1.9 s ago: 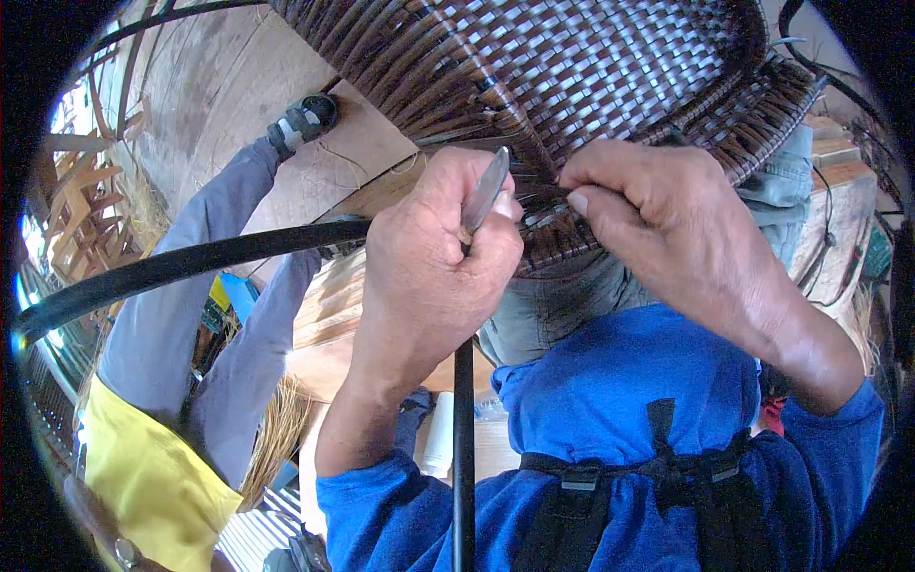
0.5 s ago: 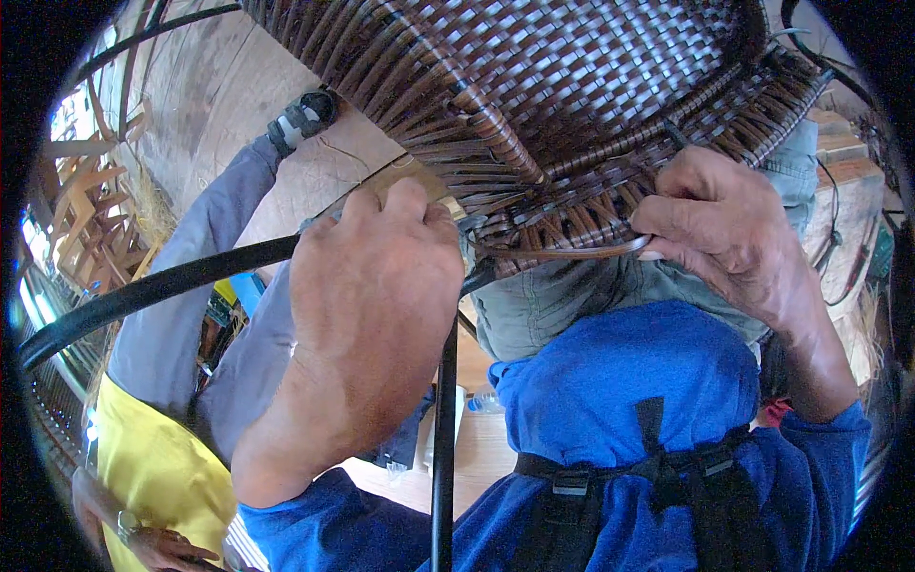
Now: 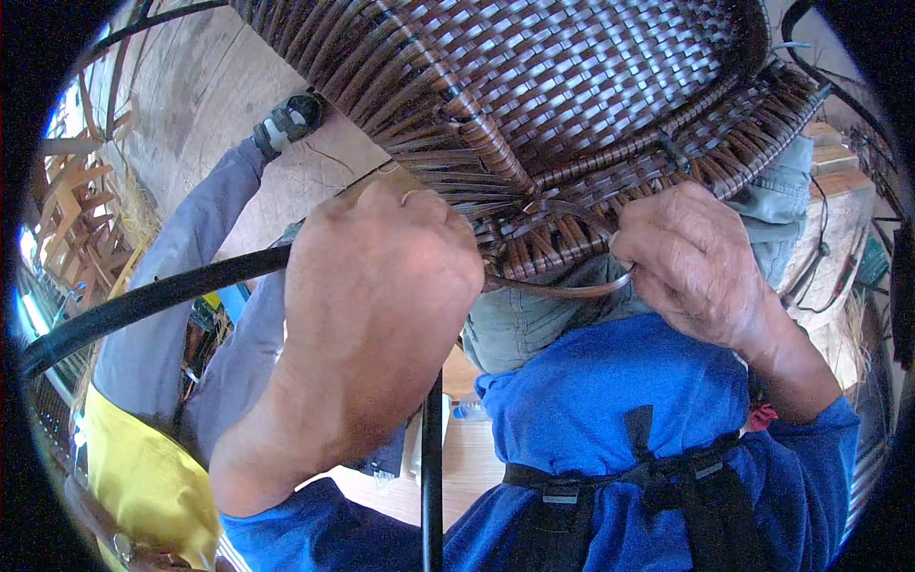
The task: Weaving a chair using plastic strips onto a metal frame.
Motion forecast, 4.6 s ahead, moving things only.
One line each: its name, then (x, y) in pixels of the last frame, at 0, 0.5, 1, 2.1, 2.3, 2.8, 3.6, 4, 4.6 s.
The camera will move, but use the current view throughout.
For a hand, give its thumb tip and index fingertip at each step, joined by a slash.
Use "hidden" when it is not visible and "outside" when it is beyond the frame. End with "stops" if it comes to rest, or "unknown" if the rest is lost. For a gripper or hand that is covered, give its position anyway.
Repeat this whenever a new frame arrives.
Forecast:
brown woven chair with black metal frame: (550, 93) (554, 94) (552, 88) (545, 64) (539, 63) (534, 57) (568, 111) (561, 111) (571, 121)
small knife with dark handle: hidden hidden hidden (413, 275) (414, 273) (414, 268) (414, 259) stops
brown plastic weaving strip: (565, 290) (554, 277) (528, 270) (502, 290) (501, 292) (511, 274) (470, 252) (468, 247) (484, 249)
left hand: (426, 259)/(429, 237) (424, 245)/(426, 239) (416, 253)/(418, 222) (394, 261)/(389, 246) (400, 250)/(394, 235) (387, 248)/(395, 234) (365, 232)/(371, 209) (357, 217)/(371, 186) (365, 218)/(378, 185)
right hand: (632, 269)/(616, 244) (632, 260)/(612, 232) (609, 244)/(577, 212) (578, 264)/(549, 230) (570, 266)/(542, 233) (555, 246)/(529, 227) (550, 227)/(518, 205) (549, 226)/(520, 204) (549, 236)/(527, 217)

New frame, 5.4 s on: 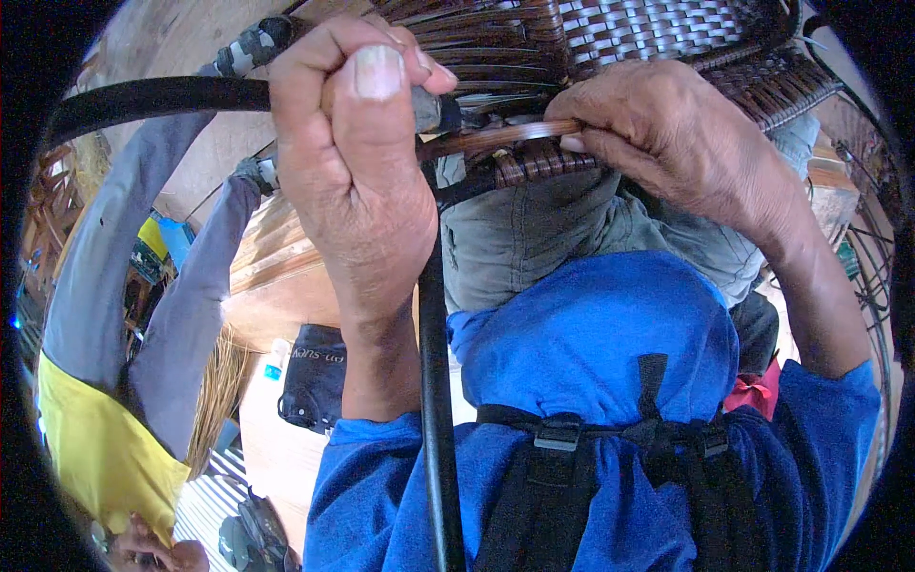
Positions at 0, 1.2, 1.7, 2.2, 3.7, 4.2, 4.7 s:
brown woven chair with black metal frame: (615, 31) (607, 34) (609, 40) (603, 32) outside outside outside
small knife with dark handle: (433, 112) (420, 123) (431, 124) (317, 112) hidden hidden hidden
brown plastic weaving strip: (500, 137) (481, 133) (466, 148) (469, 138) (401, 115) (475, 166) (498, 111)
left hand: (376, 66)/(378, 46) (337, 88)/(363, 58) (357, 92)/(374, 61) (87, 166)/(224, 54) (366, 129)/(355, 115) (363, 172)/(341, 147) (472, 126)/(464, 107)
right hand: (586, 135)/(564, 113) (561, 129)/(540, 115) (540, 135)/(524, 107) (546, 122)/(539, 117) (459, 122)/(444, 109) (518, 102)/(509, 99) (551, 84)/(547, 74)

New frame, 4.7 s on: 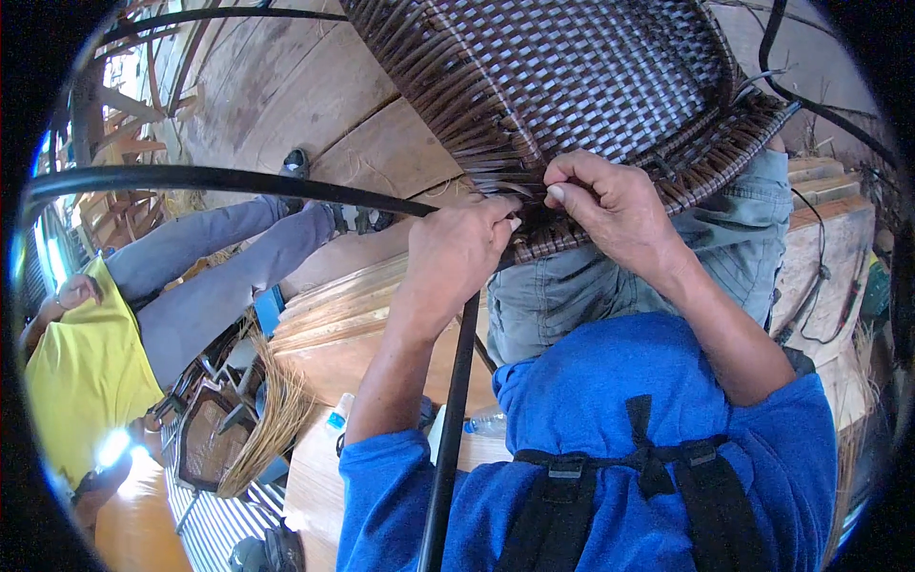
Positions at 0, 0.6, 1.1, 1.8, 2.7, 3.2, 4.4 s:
brown woven chair with black metal frame: (572, 86) (570, 96) (575, 102) (579, 105) (585, 102) (547, 83) (507, 77)
small knife with dark handle: hidden hidden hidden (449, 276) hidden hidden (467, 305)
brown plastic weaving strip: (526, 212) (435, 251) (517, 282) (429, 209) (489, 277) (495, 301) (439, 147)
left hand: (511, 222)/(508, 208) (368, 270)/(385, 278) (493, 254)/(505, 220) (461, 227)/(481, 258) (475, 273)/(477, 280) (479, 254)/(466, 239) (470, 248)/(506, 233)
right hand: (555, 190)/(554, 183) (574, 194)/(568, 186) (579, 193)/(572, 186) (554, 273)/(547, 238) (562, 257)/(551, 236) (526, 249)/(505, 223) (454, 171)/(471, 212)

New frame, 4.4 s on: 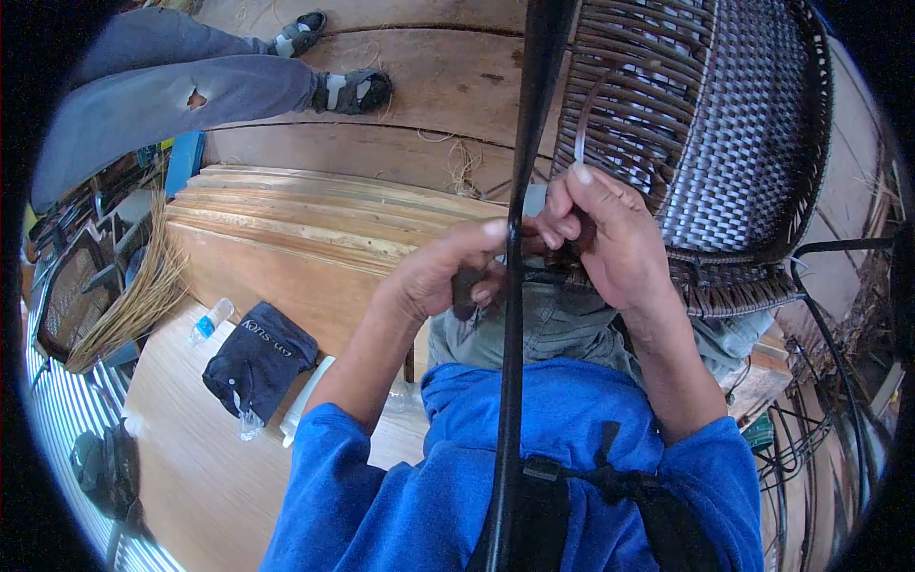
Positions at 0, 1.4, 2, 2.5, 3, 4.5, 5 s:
brown woven chair with black metal frame: (708, 150) (781, 195) hidden hidden hidden hidden hidden
left hand: (514, 238)/(539, 238) (463, 344)/(477, 312) unknown
right hand: (580, 165)/(559, 212) (691, 285)/(695, 275) unknown

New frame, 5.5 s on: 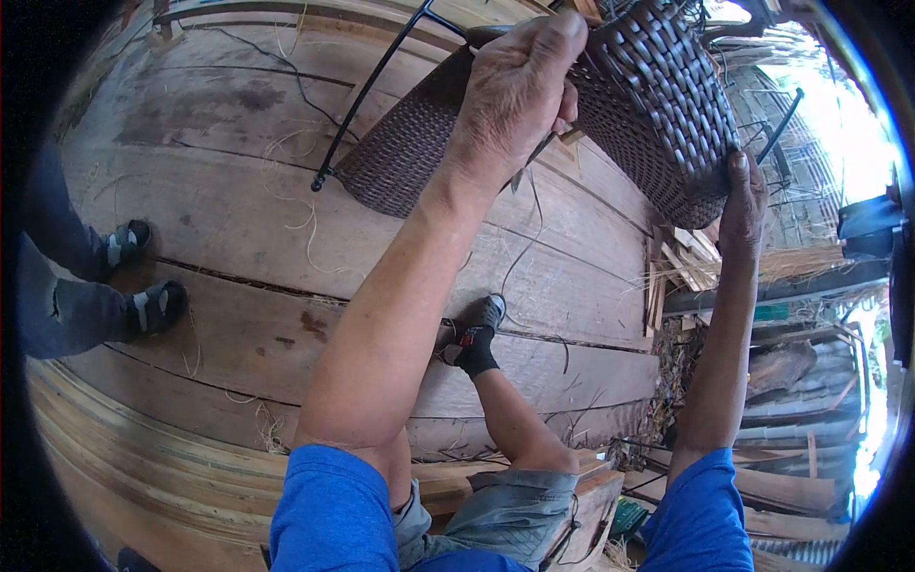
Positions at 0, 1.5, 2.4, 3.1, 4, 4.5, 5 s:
brown woven chair with black metal frame: (636, 122) (546, 345) (529, 384) (529, 368) (522, 472) (534, 333) (527, 322)
brown plastic weaving strip: hidden (708, 456) (591, 534) (532, 384) (452, 409) (440, 410) (450, 423)
left hand: (570, 10)/(595, 44) (482, 499)/(487, 456) (481, 514)/(483, 460) (472, 510)/(496, 471) (490, 483)/(478, 472) (462, 463)/(454, 449) (472, 459)/(461, 460)
right hand: (735, 150)/(718, 140) (629, 457)/(627, 439) (519, 517)/(504, 500) (531, 402)/(503, 436) (428, 403)/(445, 415) (431, 415)/(433, 424) (441, 405)/(438, 407)

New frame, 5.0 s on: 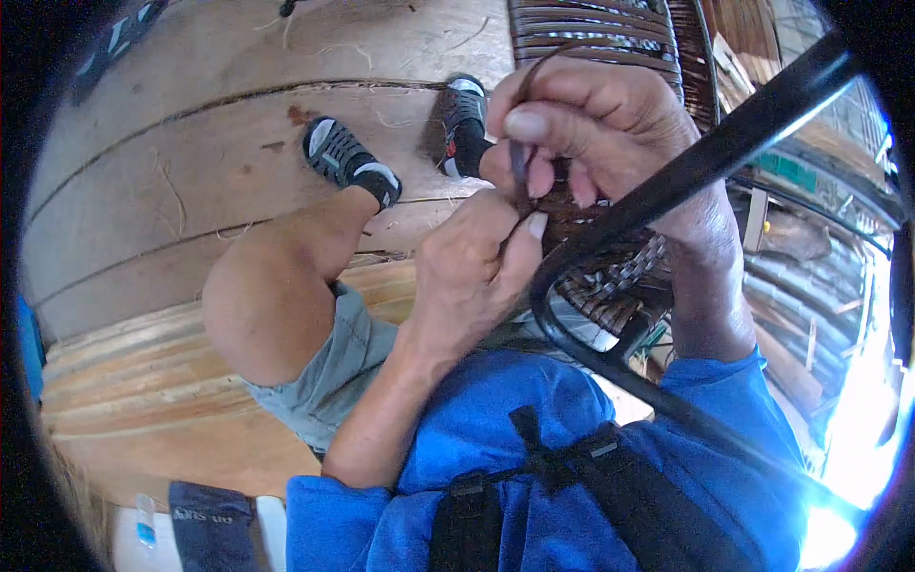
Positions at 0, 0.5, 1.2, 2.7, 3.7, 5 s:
brown woven chair with black metal frame: (608, 36) (600, 13) outside (808, 134) (814, 207) (520, 99)
brown plastic weaving strip: (519, 150) (515, 146) (555, 106) (805, 366) (700, 297) (583, 222)
left hand: (534, 222)/(518, 224) (535, 197)/(513, 213) (572, 166)/(551, 159) unknown
right hand: (506, 116)/(494, 129) (502, 98)/(487, 108) (539, 47)/(527, 51) (823, 422)/(797, 361) (753, 315)/(733, 293) (658, 191)/(618, 198)

